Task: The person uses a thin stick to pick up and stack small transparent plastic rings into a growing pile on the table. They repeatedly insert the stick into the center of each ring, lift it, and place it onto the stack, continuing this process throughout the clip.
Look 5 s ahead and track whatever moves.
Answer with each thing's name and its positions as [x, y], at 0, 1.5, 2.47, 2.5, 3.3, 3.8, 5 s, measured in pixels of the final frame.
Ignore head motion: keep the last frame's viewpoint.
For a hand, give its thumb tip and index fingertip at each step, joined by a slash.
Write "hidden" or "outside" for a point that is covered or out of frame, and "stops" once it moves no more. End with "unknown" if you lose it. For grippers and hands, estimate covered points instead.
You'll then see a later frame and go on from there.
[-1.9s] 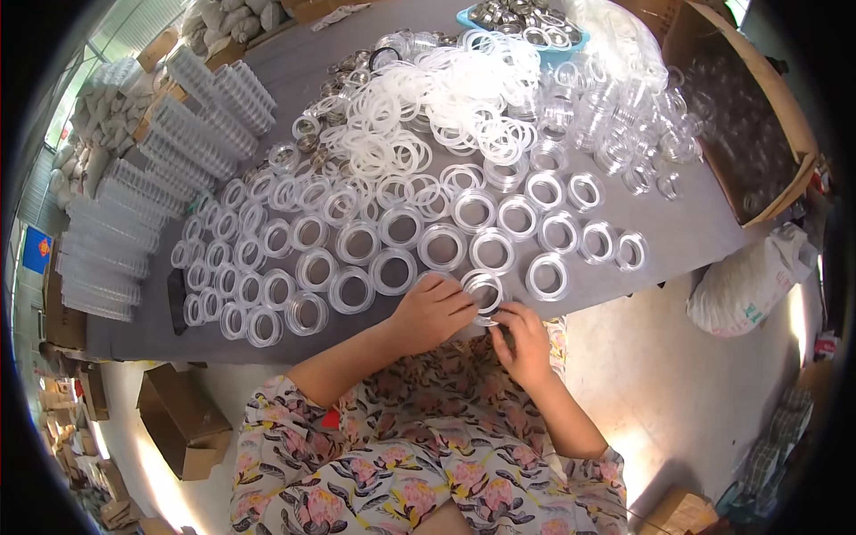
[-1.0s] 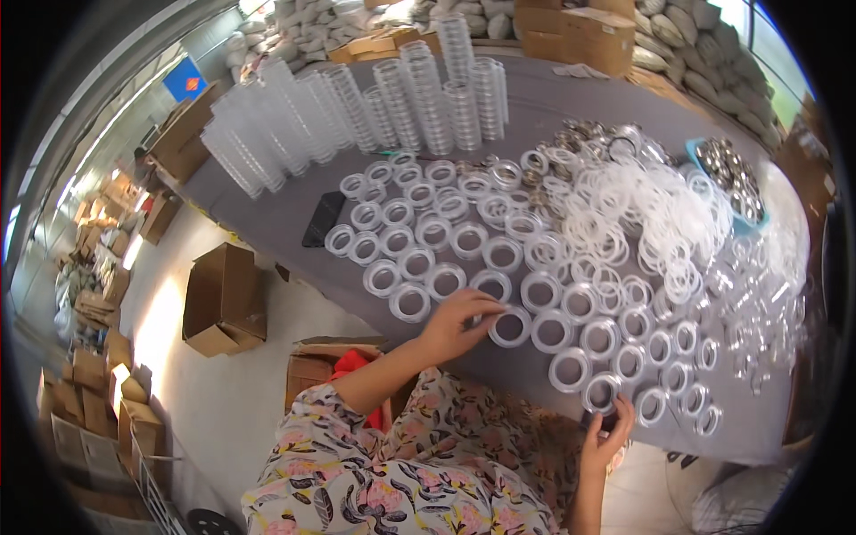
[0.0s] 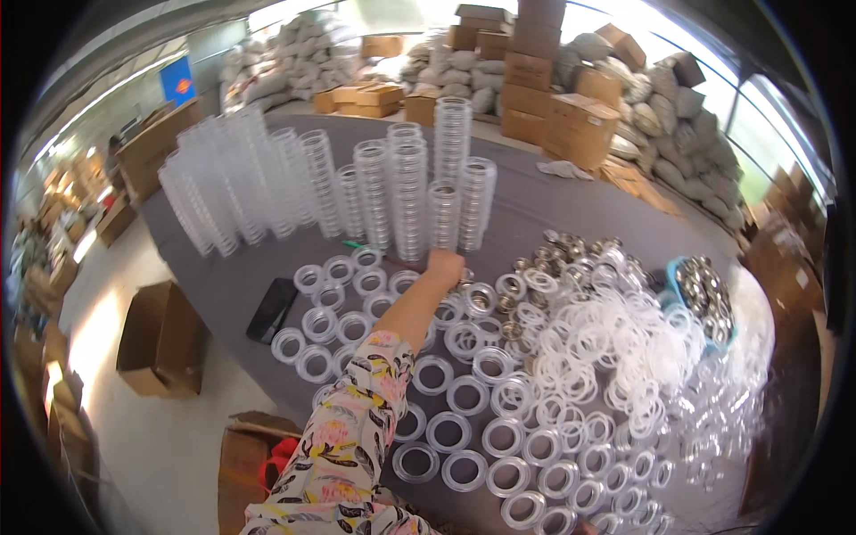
thin brown stick: hidden [567, 524] hidden hidden outside outside [552, 520]
clear plastic ring: [416, 461] [416, 461] [416, 461] [416, 461] [416, 461] [415, 458] [465, 509]
left hand: [453, 274]/[454, 271] [425, 493]/[430, 483] [584, 415]/[585, 409] [583, 412]/[584, 406] [400, 447]/[396, 440] [411, 473]/[410, 463] [464, 531]/[456, 492]
right hand: [582, 524]/[589, 512] [557, 507]/[529, 530] outside outside outside outside [538, 503]/[506, 528]

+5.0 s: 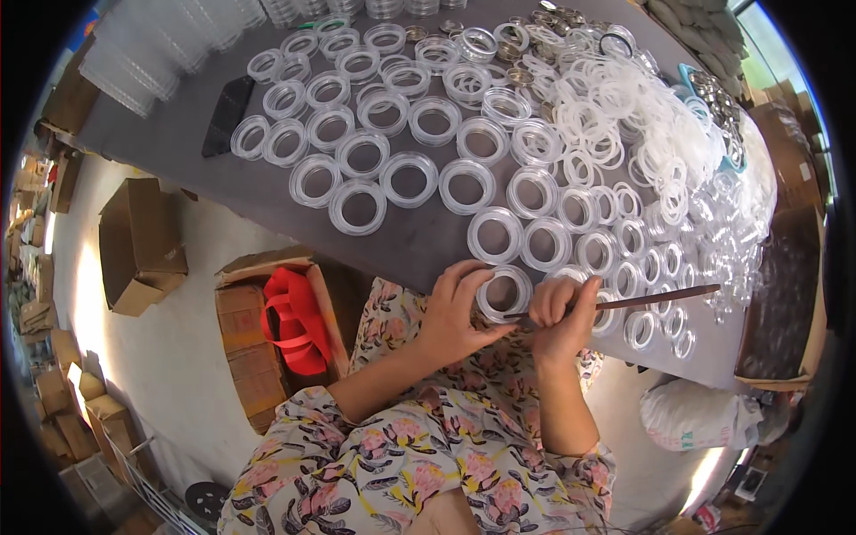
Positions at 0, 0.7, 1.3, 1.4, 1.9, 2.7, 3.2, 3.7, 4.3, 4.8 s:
thin brown stick: [615, 304] [615, 294] [600, 254] [612, 292] [618, 317] [616, 297] [612, 321] [637, 348] [622, 328] [636, 323]
clear plastic ring: [495, 235] [495, 235] [495, 235] [495, 235] [495, 235] [495, 235] [495, 235] [503, 230] [515, 293] [516, 290]
left hand: [502, 328]/[490, 270] [520, 326]/[502, 270] [522, 339]/[516, 339] [533, 370]/[530, 366] [511, 323]/[508, 293] [518, 324]/[508, 269] [515, 321]/[512, 273] [483, 271]/[497, 258] [517, 332]/[521, 257] [521, 326]/[521, 257]
right hand: [597, 278]/[561, 316] [616, 260]/[576, 295] [616, 292]/[667, 263] [601, 275]/[606, 257] [623, 285]/[588, 324] [602, 257]/[557, 300] [602, 283]/[558, 322] [652, 315]/[600, 345] [622, 293]/[581, 341] [629, 289]/[586, 336]

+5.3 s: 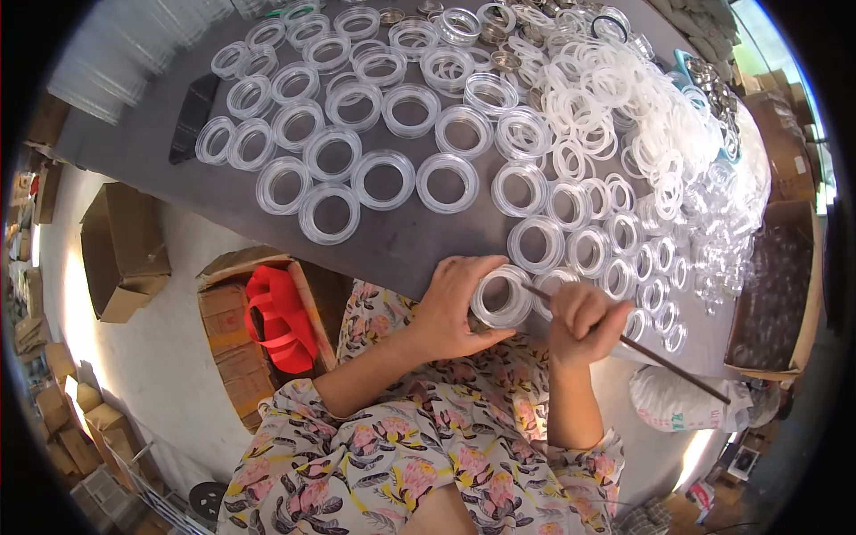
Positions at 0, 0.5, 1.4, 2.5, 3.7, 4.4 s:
thin brown stick: [626, 341] [633, 295] [659, 357] [624, 300] [631, 331] [670, 313]
clear plastic ring: [447, 182] [447, 182] [507, 293] [497, 292] hidden hidden
clear plastic ring: [383, 179] [383, 179] [383, 179] [383, 179] [512, 298] [514, 293]
left hand: [506, 330]/[503, 261] [505, 329]/[501, 257] [481, 330]/[505, 322] [512, 328]/[508, 251] [520, 341]/[523, 255] [526, 336]/[524, 252]
right hand: [625, 305]/[580, 339] [603, 250]/[570, 302] [689, 327]/[628, 358] [600, 253]/[552, 314] [636, 288]/[586, 346] [641, 266]/[606, 335]

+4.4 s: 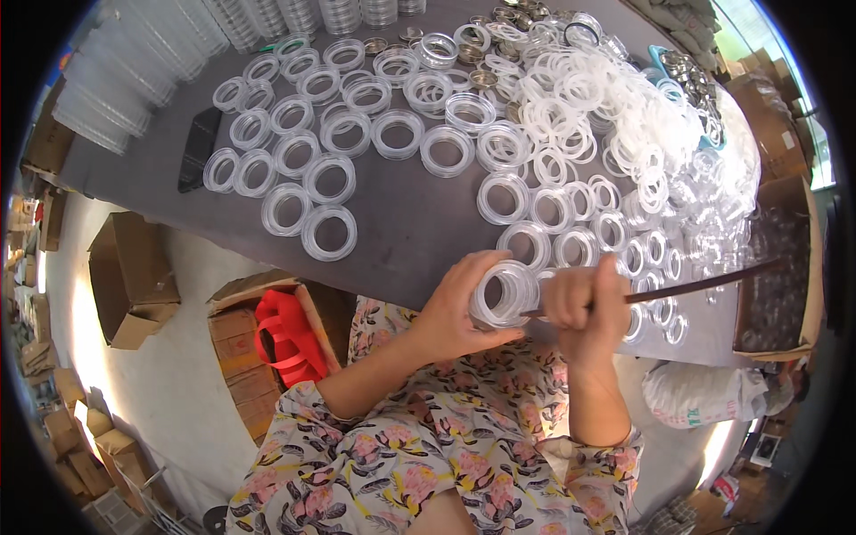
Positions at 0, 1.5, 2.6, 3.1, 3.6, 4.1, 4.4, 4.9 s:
thin brown stick: [649, 294] [620, 302] [639, 344] [672, 348] [638, 305] [635, 273] [650, 309] [685, 344]
clear plastic ring: [503, 198] [503, 198] [506, 199] [514, 284] [507, 288] [502, 289] [508, 283] hidden
clear plastic ring: [447, 150] [447, 150] [447, 150] [447, 150] [447, 150] [447, 150] [447, 150] [528, 284]
left hand: [518, 335]/[508, 255] [514, 334]/[504, 271] [488, 228]/[500, 208] [478, 317]/[502, 314] [518, 327]/[522, 245] [523, 329]/[517, 246] [484, 222]/[472, 166] [491, 313]/[511, 304]
right hand: [614, 252]/[590, 323] [618, 259]/[569, 315] [642, 302]/[589, 345] [703, 317]/[640, 353] [632, 259]/[583, 319] [608, 225]/[570, 297] [658, 264]/[605, 312] [718, 312]/[656, 350]

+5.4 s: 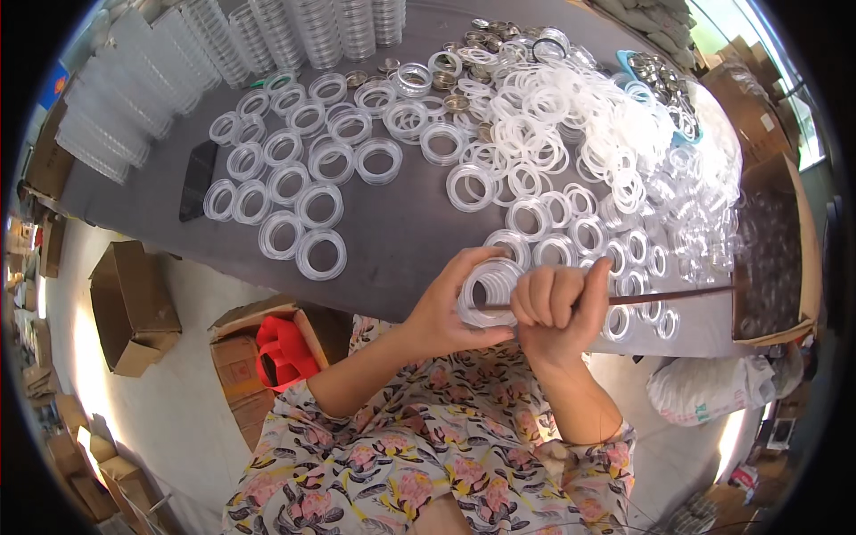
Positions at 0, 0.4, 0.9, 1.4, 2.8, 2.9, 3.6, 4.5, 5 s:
thin brown stick: [610, 301] [609, 253] [621, 303] [665, 321] [644, 247] [638, 257] [660, 301] [642, 278] [656, 299]
clear plastic ring: [469, 187] [469, 187] [470, 187] [505, 284] [492, 285] [494, 286] [493, 275] hidden hidden
clear plastic ring: [321, 254] [321, 254] [321, 254] [321, 254] [321, 254] [321, 254] [417, 242] [497, 278] [501, 278]
stack of clear plastic rings: [490, 294] [489, 293] [496, 287] [496, 287] [492, 285] [493, 286] [483, 282] [496, 278] [501, 278]
left hand: [505, 336]/[500, 254] [506, 331]/[500, 252] [459, 216]/[469, 204] [477, 334]/[498, 327] [511, 328]/[501, 242] [512, 327]/[500, 241] [415, 292]/[422, 284] [517, 318]/[503, 231] [518, 318]/[501, 233]
right hand: [606, 255]/[567, 321] [583, 218]/[567, 298] [629, 261]/[580, 323] [699, 284]/[646, 334] [596, 206]/[583, 294] [601, 212]/[585, 300] [688, 256]/[639, 317] [636, 224]/[596, 313] [631, 231]/[583, 299]

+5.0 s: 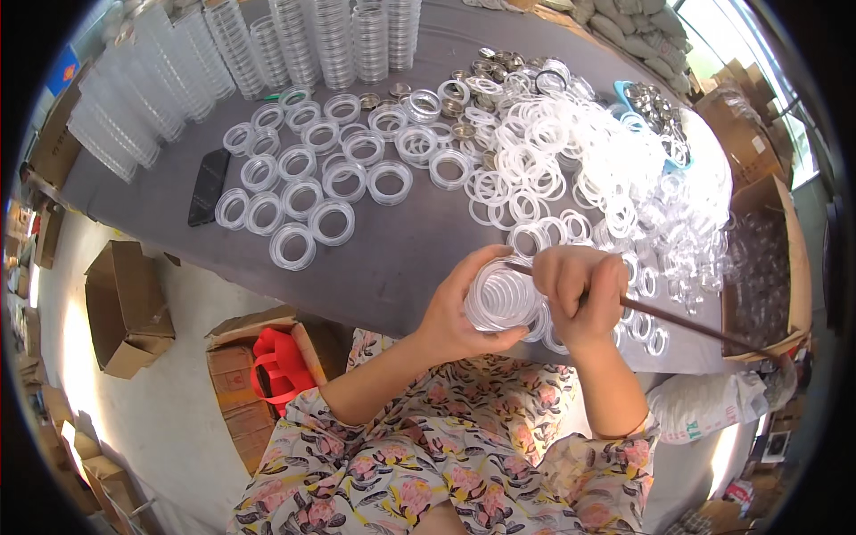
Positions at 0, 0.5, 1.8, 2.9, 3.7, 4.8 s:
thin brown stick: [642, 308] [644, 215] [517, 348] [517, 310] [561, 332] [457, 292]
stack of clear plastic rings: [503, 294] [504, 293] [505, 295] [451, 244] [289, 166] [221, 104]
left hand: [519, 331]/[504, 253] [519, 329]/[502, 252] [512, 332]/[491, 256] [471, 274]/[461, 185] [325, 219]/[262, 165] [249, 121]/[222, 102]
right hand: [620, 250]/[579, 311] [575, 179]/[559, 267] [517, 326]/[515, 309] [485, 301]/[502, 258] [520, 305]/[503, 273] [458, 329]/[470, 298]

